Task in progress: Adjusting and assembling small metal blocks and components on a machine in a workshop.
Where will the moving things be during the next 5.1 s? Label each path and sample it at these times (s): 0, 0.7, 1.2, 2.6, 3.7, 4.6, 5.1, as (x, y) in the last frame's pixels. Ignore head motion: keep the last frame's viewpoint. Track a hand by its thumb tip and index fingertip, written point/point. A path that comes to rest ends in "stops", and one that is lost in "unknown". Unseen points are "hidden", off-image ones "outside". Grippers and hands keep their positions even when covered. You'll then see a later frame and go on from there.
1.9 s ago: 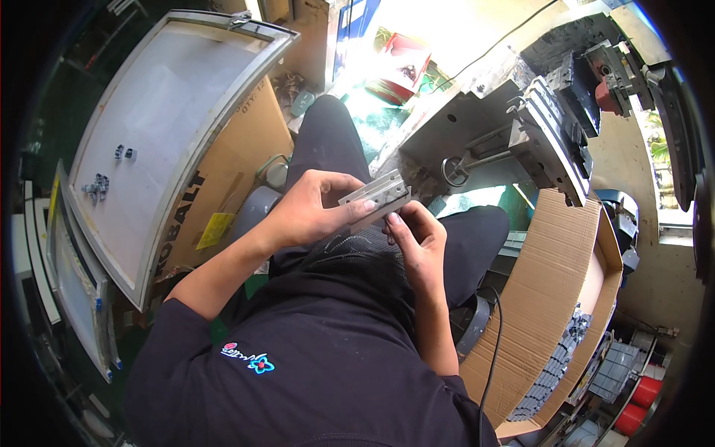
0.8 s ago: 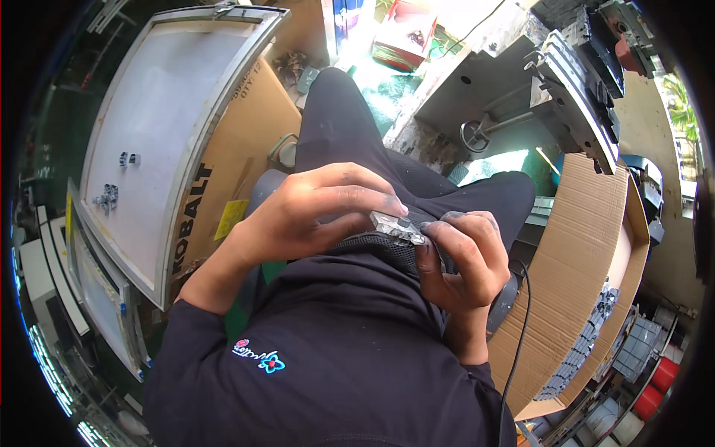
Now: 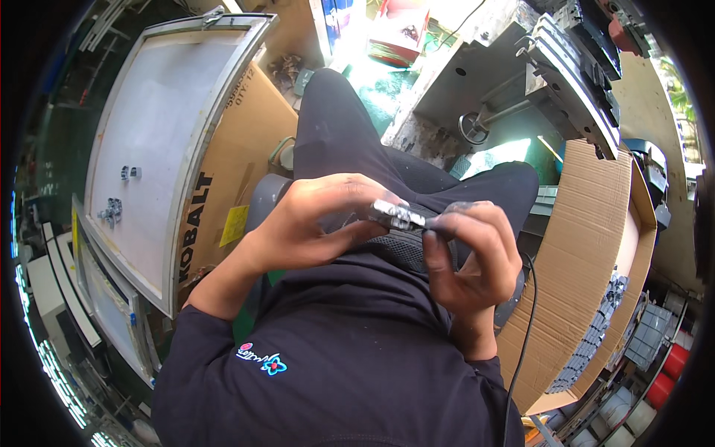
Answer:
metal blade holder block with holes: (397, 216) (382, 173) (395, 185) (390, 155) (387, 173) (382, 213) (381, 213)
left hand: (371, 226)/(394, 208) (358, 156)/(386, 164) (369, 166)/(399, 170) (381, 173)/(388, 141) (379, 190)/(390, 162) (381, 225)/(391, 204) (379, 225)/(388, 204)
right hand: (422, 230)/(443, 215) (426, 210)/(442, 198) (423, 189)/(437, 175) (410, 209)/(416, 200) (394, 229)/(400, 215) (425, 217)/(426, 214) (429, 213)/(429, 211)

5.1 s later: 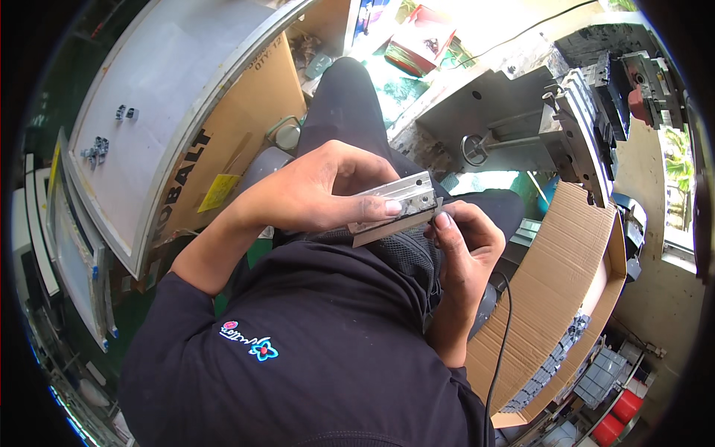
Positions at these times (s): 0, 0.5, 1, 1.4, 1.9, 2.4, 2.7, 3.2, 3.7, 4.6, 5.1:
metal blade holder block with holes: (393, 209) (394, 208) (410, 201) (412, 170) (418, 168) (424, 168) (423, 167) (403, 174) (373, 141) (394, 162) (396, 162)
left hand: (396, 220)/(401, 202) (398, 216)/(404, 201) (407, 213)/(413, 202) (414, 173)/(416, 171) (424, 174)/(423, 167) (422, 174)/(424, 168) (422, 172)/(425, 166) (406, 181)/(407, 173) (367, 140)/(375, 139) (396, 160)/(401, 163) (398, 166)/(394, 166)
right hand: (437, 218)/(436, 217) (436, 216)/(435, 216) (472, 209)/(447, 211) (405, 205)/(388, 181) (406, 212)/(393, 178) (414, 202)/(416, 188) (422, 195)/(414, 180) (410, 191)/(384, 200) (554, 121)/(558, 108) (556, 98)/(562, 90) (555, 98)/(576, 85)

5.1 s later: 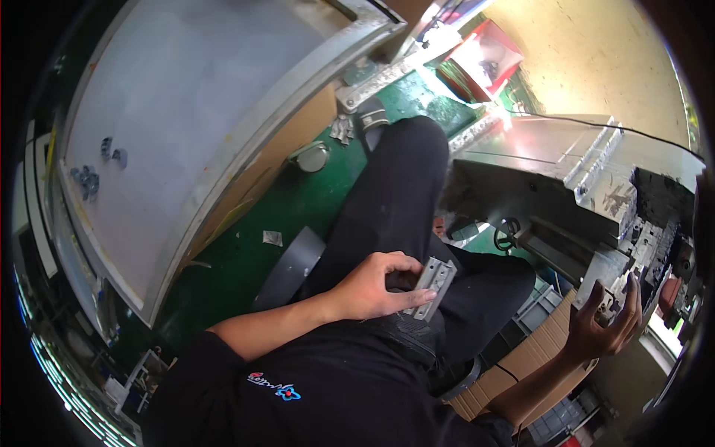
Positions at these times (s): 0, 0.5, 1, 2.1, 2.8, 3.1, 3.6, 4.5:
metal blade holder block with holes: (430, 288) (402, 257) (402, 248) (410, 252) (422, 263) (420, 261) (421, 260) (422, 240)
long hex key: hidden (623, 224) (623, 224) hidden hidden hidden (603, 224) (519, 342)
left hand: (432, 301)/(427, 286) (402, 265)/(401, 253) (400, 253)/(402, 243) (409, 255)/(415, 247) (419, 267)/(423, 261) (419, 266)/(422, 259) (422, 263)/(423, 257) (422, 247)/(423, 232)
right hand: (606, 281)/(631, 278) (561, 405)/(603, 400) (586, 341)/(592, 339) (617, 217)/(601, 207) (607, 223)/(600, 216) (607, 221)/(602, 219) (587, 226)/(587, 225) (502, 362)/(508, 357)

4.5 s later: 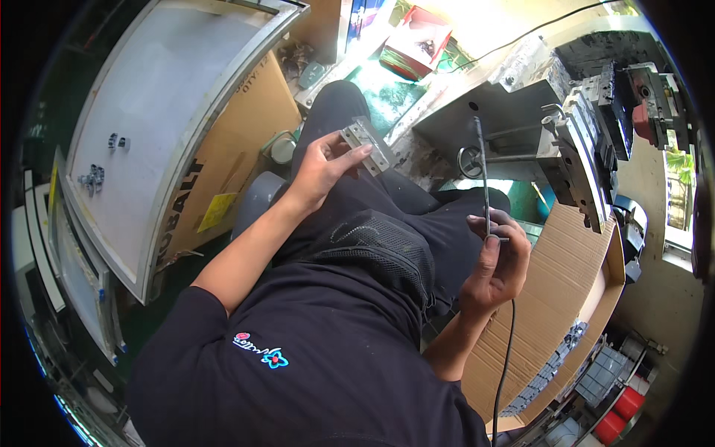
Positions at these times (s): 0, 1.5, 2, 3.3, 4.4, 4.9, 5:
metal blade holder block with holes: (368, 146) (385, 196) (371, 164) (381, 165) (384, 163) (373, 152) (378, 154)
long hex key: (485, 184) (592, 360) (578, 345) (575, 389) (517, 268) (543, 364) (536, 364)
left hand: (366, 148)/(368, 144) (327, 228)/(391, 185) (335, 189)/(386, 154) (360, 140)/(403, 151) (366, 152)/(389, 150) (348, 143)/(406, 129) (361, 148)/(412, 127)
right hand: (489, 234)/(493, 225) (531, 339)/(552, 321) (474, 306)/(516, 295) (511, 324)/(497, 282) (514, 236)/(495, 216) (501, 281)/(494, 265) (491, 281)/(490, 277)

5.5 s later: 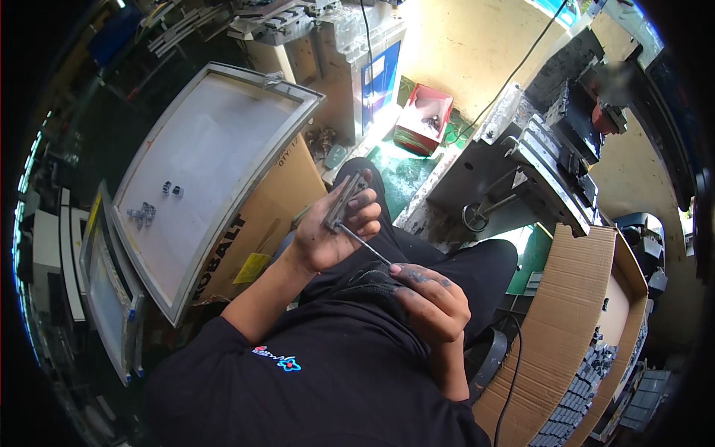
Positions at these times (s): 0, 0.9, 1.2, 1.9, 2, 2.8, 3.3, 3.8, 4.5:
metal blade holder block with holes: (344, 201) (336, 204) (338, 202) (334, 193) (335, 192) (354, 198) (394, 210) (402, 220) (405, 270)
long hex key: (374, 253) (361, 255) (367, 252) (373, 241) (373, 240) (435, 280) hidden hidden hidden
left hand: (347, 178)/(373, 176) (346, 182)/(367, 189) (345, 183)/(365, 185) (339, 169)/(357, 173) (338, 168)/(357, 173) (360, 178)/(364, 172) (412, 206)/(408, 190) (415, 212)/(416, 205) (391, 297)/(409, 260)
right hand: (396, 294)/(399, 286) (377, 309)/(387, 304) (388, 287)/(393, 290) (405, 267)/(401, 275) (405, 266)/(401, 272) (467, 261)/(461, 255) (411, 233)/(409, 229) (421, 239)/(418, 242) (411, 278)/(416, 274)

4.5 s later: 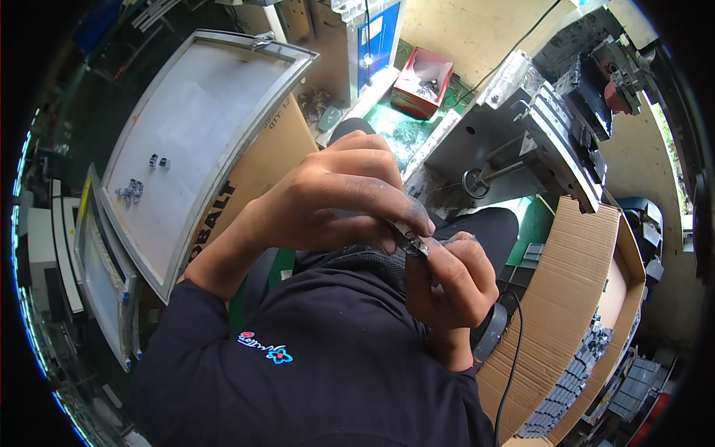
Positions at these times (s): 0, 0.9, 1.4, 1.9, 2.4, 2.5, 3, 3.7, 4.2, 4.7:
metal blade holder block with holes: (409, 238) (377, 211) (467, 185) (582, 159) (570, 152) (571, 151) (591, 185) (554, 177) (567, 176) (570, 151)
left hand: (394, 270)/(414, 227) (411, 214)/(404, 196) (480, 171)/(475, 155) (585, 139)/(575, 131) (565, 132)/(563, 122) (566, 132)/(564, 122) (611, 155)/(600, 142) (564, 174)/(566, 161) (587, 166)/(573, 152) (563, 125)/(559, 116)
right hand: (414, 246)/(420, 242) (422, 210)/(422, 199) (499, 201)/(497, 193) (591, 183)/(596, 178) (582, 176)/(592, 169) (582, 176)/(593, 169) (608, 202)/(602, 175) (606, 200)/(585, 190) (595, 190)/(593, 183) (591, 165)/(591, 162)

